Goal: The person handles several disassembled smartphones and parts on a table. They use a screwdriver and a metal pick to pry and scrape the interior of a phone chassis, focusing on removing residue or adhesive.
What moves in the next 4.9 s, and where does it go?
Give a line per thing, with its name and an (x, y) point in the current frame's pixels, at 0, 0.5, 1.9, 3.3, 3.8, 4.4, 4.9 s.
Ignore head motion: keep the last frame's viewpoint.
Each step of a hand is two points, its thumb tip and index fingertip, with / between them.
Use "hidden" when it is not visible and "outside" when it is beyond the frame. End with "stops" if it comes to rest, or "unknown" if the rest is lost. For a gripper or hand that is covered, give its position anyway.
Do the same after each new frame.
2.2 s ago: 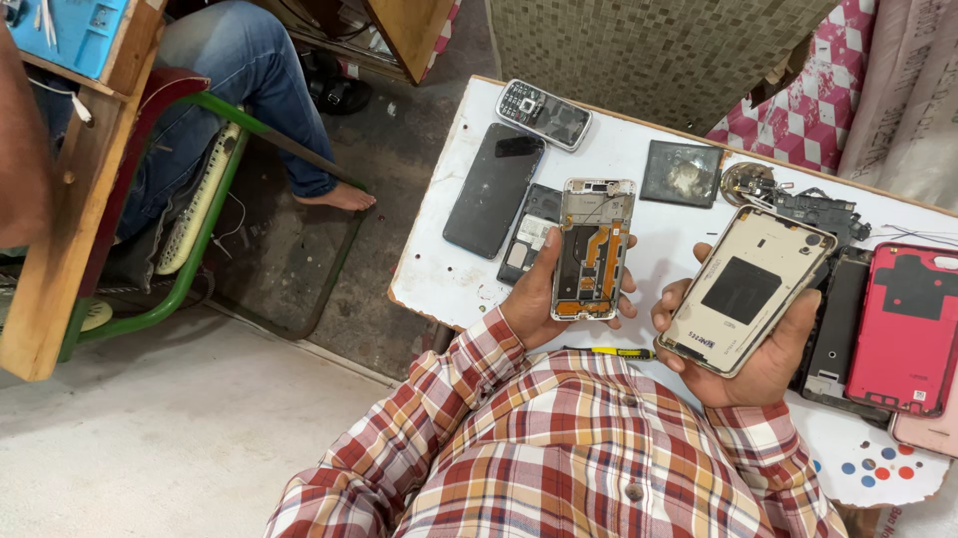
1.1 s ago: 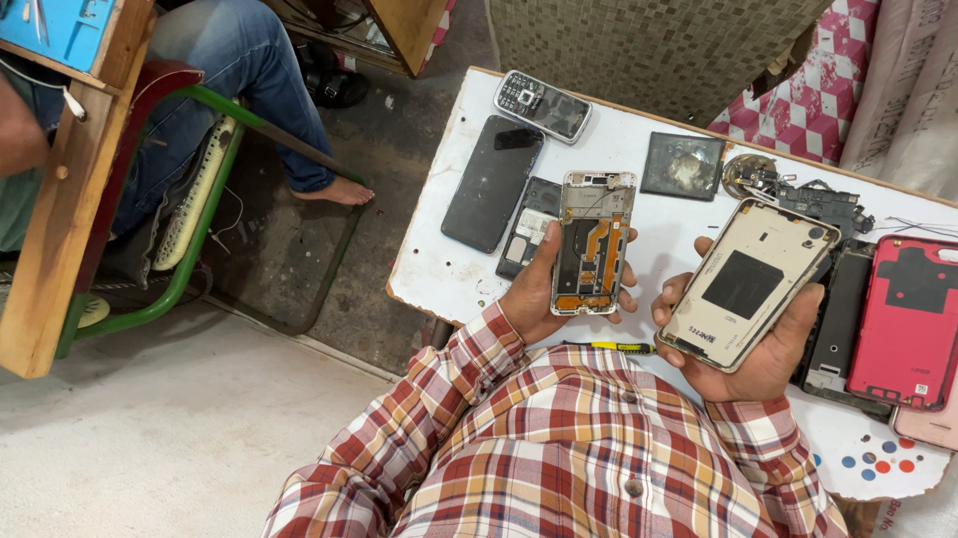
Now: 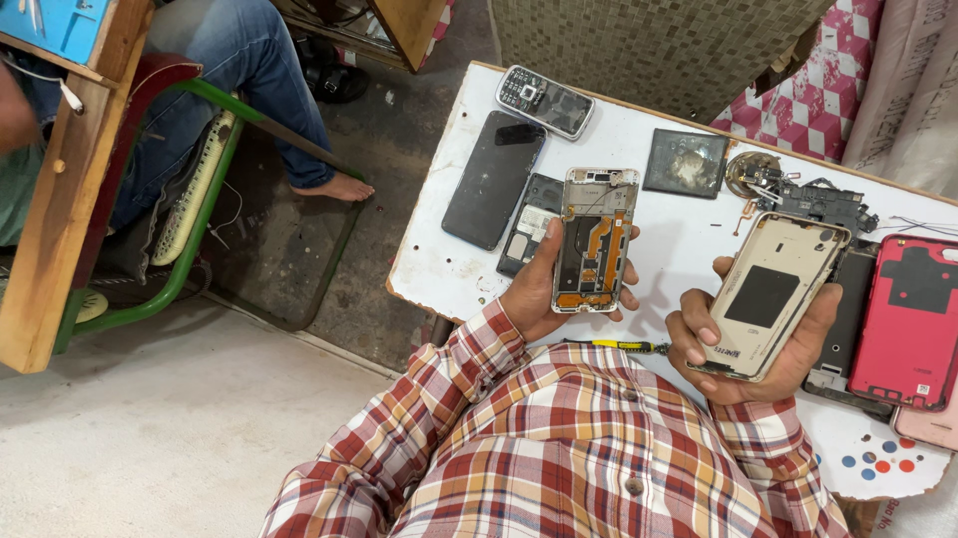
phone chassis with orange flex cables: (594, 241) (595, 240) (596, 239) (609, 258) (613, 262) (600, 245) (593, 241)
gold phone back cover: (766, 296) (764, 293) (757, 299) (762, 297) (754, 278) (753, 269) (734, 288)
left hand: (547, 219)/(631, 230) (548, 218)/(632, 231) (550, 219)/(631, 230) (567, 252)/(632, 254) (574, 256)/(631, 266) (557, 220)/(631, 238) (544, 212)/(632, 232)
right hand: (844, 294)/(726, 275) (844, 291)/(720, 268) (827, 344)/(704, 261) (827, 347)/(710, 263) (773, 304)/(698, 224) (785, 307)/(703, 219) (789, 328)/(701, 252)

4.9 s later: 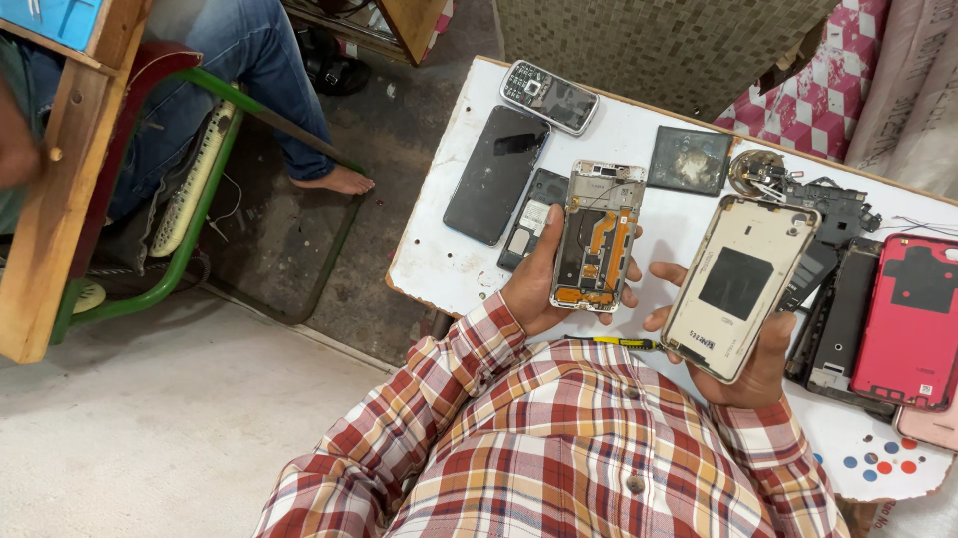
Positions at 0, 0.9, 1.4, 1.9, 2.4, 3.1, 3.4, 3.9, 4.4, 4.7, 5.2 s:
phone chassis with orange flex cables: (597, 236) (614, 246) (618, 266) hidden hidden hidden hidden hidden hidden hidden hidden
gold phone back cover: (739, 285) (698, 276) (630, 261) (603, 254) (612, 265) (669, 304) (664, 296) (662, 307) (674, 276) (686, 274) (673, 287)
left hand: (549, 207)/(636, 228) (581, 242)/(641, 230) (608, 286)/(633, 238) (591, 254)/(626, 242) (615, 265)/(641, 233) (644, 335)/(642, 323) (627, 283)/(636, 290) (631, 295)/(638, 300) (628, 293)/(634, 290) (638, 338)/(641, 310) (629, 360)/(634, 324)
right hand: (795, 326)/(706, 249) (698, 323)/(706, 240) (589, 324)/(648, 223) (574, 336)/(610, 242) (604, 324)/(643, 253) (698, 293)/(716, 282) (733, 270)/(733, 258) (734, 264)/(721, 275) (721, 278)/(715, 277) (770, 281)/(729, 281) (748, 283)/(718, 275)

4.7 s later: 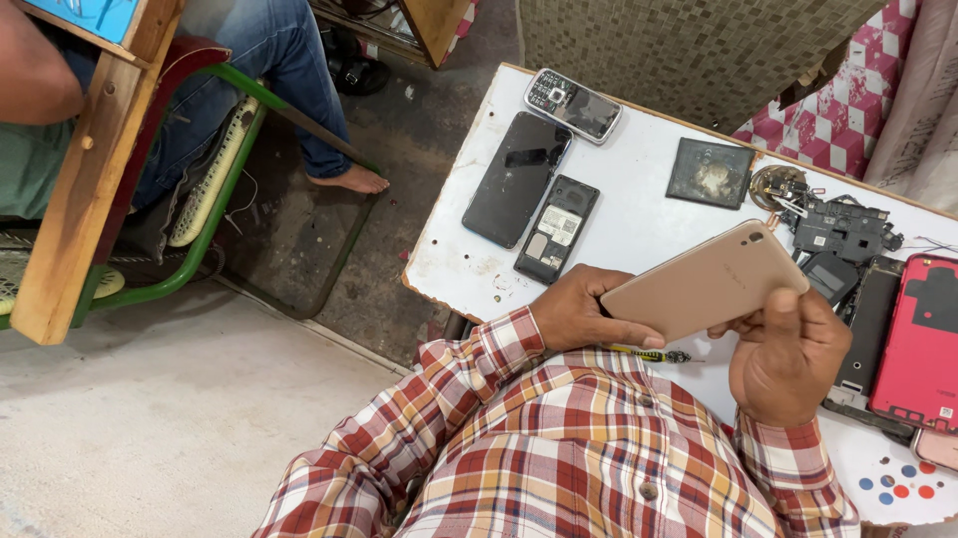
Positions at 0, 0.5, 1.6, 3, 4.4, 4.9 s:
gold phone back cover: (704, 284) (693, 296) (669, 249) (643, 242) (689, 248) (689, 248)
red back cover with black phone body: (919, 342) (919, 342) (919, 342) (919, 342) (735, 317) (625, 275)
left hand: (652, 346)/(656, 319) (643, 368)/(648, 332) (634, 340)/(642, 286) (627, 269)/(633, 246) (675, 363)/(659, 230) (613, 260)/(649, 223)
right hand: (789, 294)/(747, 293) (766, 296)/(736, 287) (653, 309)/(655, 308) (813, 360)/(935, 296) (726, 357)/(798, 291) (626, 375)/(639, 304)

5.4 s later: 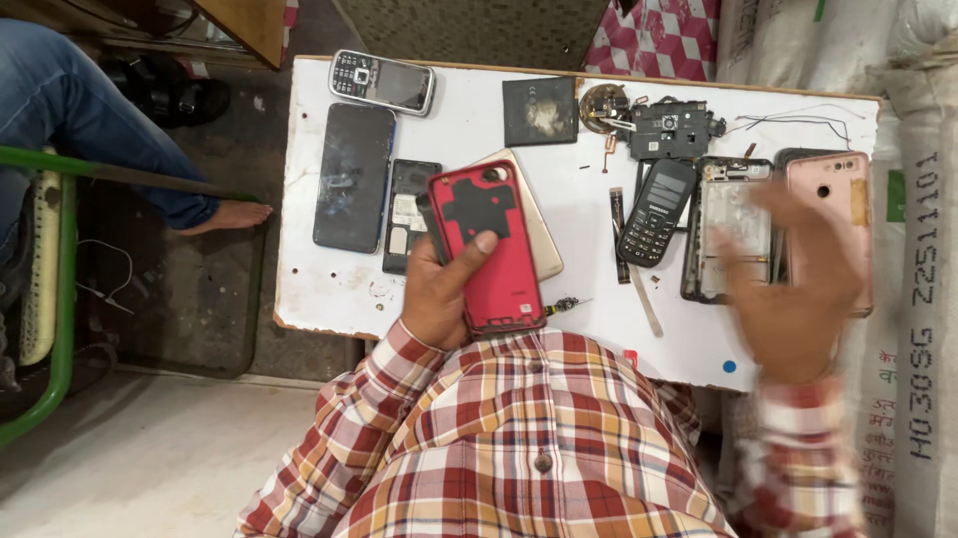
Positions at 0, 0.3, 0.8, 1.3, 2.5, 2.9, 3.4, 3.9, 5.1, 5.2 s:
red back cover with black phone body: (486, 248) (433, 243) (451, 251) (451, 248) (514, 267) (497, 265) (470, 259) (452, 247) (464, 249) (465, 250)
pink phone with loose back cover: (832, 224) (834, 238) (838, 250) (908, 247) (562, 266) (576, 265) (521, 255) (503, 241) (511, 243) (512, 244)
grey metal phone frame with black rim: (787, 158) (787, 158) (787, 158) (787, 158) (787, 158) (787, 158) (787, 158) (787, 158) (836, 229) (838, 231)
left hand: (487, 232)/(492, 215) (394, 216)/(412, 189) (452, 230)/(429, 181) (460, 237)/(377, 171) (559, 322)/(545, 244) (523, 279)/(522, 243) (488, 254)/(490, 243) (463, 242)/(467, 230) (474, 244)/(478, 232) (474, 245)/(478, 233)
right hand: (718, 235)/(753, 207) (784, 254)/(869, 211) (817, 243)/(904, 198) (869, 263)/(939, 219) (568, 299)/(587, 204) (588, 282)/(619, 195) (626, 284)/(663, 232) (707, 315)/(717, 309) (768, 289)/(850, 239) (792, 278)/(871, 227)

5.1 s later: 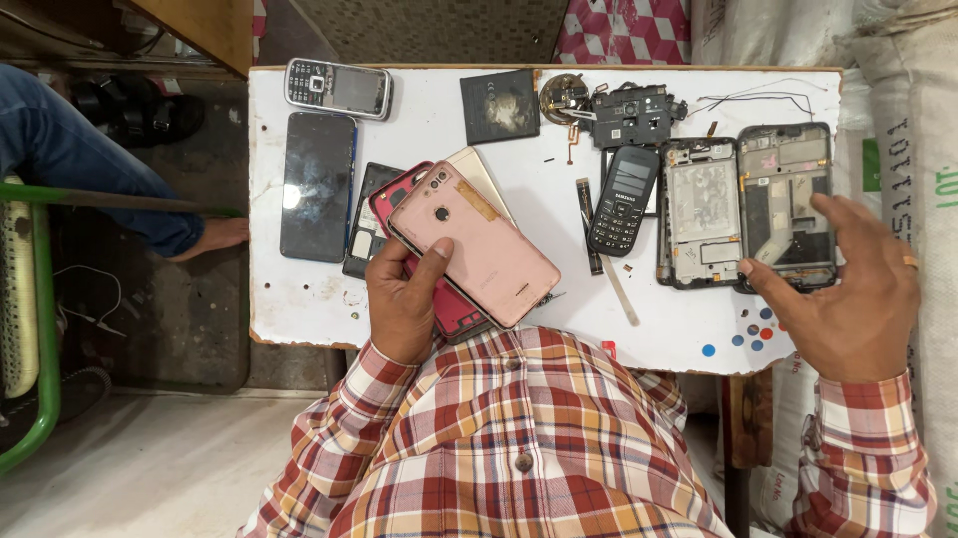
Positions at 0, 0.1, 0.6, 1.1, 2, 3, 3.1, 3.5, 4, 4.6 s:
red back cover with black phone body: (427, 254) (427, 254) (440, 256) (701, 180) (772, 210) (744, 225) stops
pink phone with loose back cover: (474, 244) (475, 244) (486, 251) (757, 202) hidden hidden hidden hidden (827, 230) hidden
grey metal phone frame with black rim: (787, 206) (790, 208) (775, 229) outside (861, 220) outside outside outside outside outside
black backless feature phone: (368, 223) (368, 223) (368, 223) (368, 223) (368, 223) (368, 223) (368, 223) (333, 258) (258, 322) (470, 238)
left hand: (444, 246)/(448, 233) (445, 247)/(449, 234) (460, 249)/(459, 226) (727, 194)/(715, 35) (750, 277)/(786, 178) (475, 210)/(454, 156) (410, 213)/(372, 163) (345, 277)/(290, 232) (277, 324)/(234, 289) (471, 262)/(422, 141)
right hand: (745, 267)/(822, 210) (768, 254)/(842, 196) (778, 283)/(773, 299) (945, 267)/(951, 251) (859, 250)/(875, 234) unknown

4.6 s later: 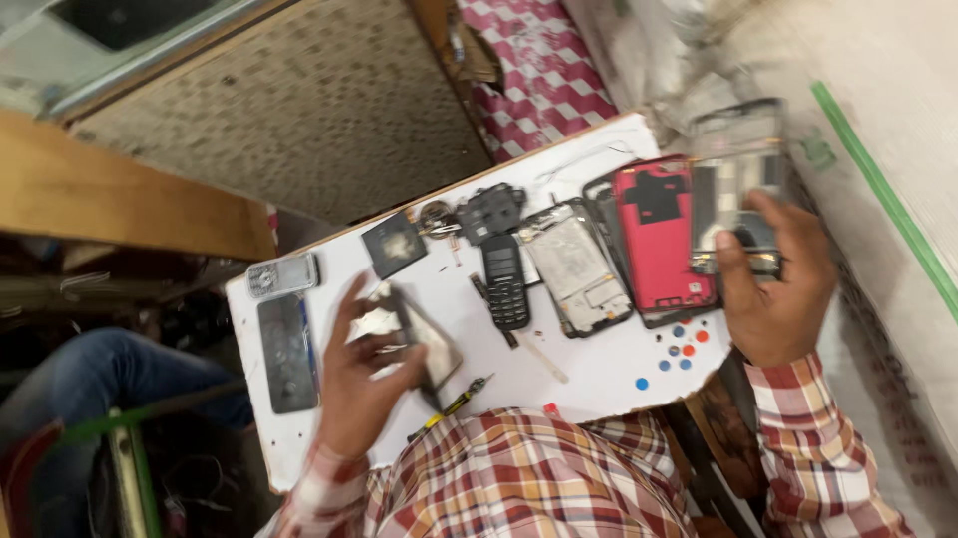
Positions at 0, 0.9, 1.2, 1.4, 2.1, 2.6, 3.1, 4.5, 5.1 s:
grey metal phone frame with black rim: (738, 188) (663, 200) (543, 283) (471, 333) (377, 332) (600, 297) hidden hidden (410, 313)
black backless feature phone: (401, 341) (561, 284) stops
small white table: (476, 311) (476, 311) (476, 311) (476, 311) (476, 311) (405, 334) (475, 303) (489, 293) (445, 299)
left hand: (421, 355)/(364, 281) (587, 356)/(580, 263) (507, 380)/(480, 299) (399, 390)/(372, 339) (348, 377)/(306, 351) (275, 369)/(285, 367) (286, 397)/(298, 401) (293, 380)/(306, 371) (337, 369)/(320, 328)
right hand: (719, 233)/(752, 205) (648, 251)/(678, 211) unknown

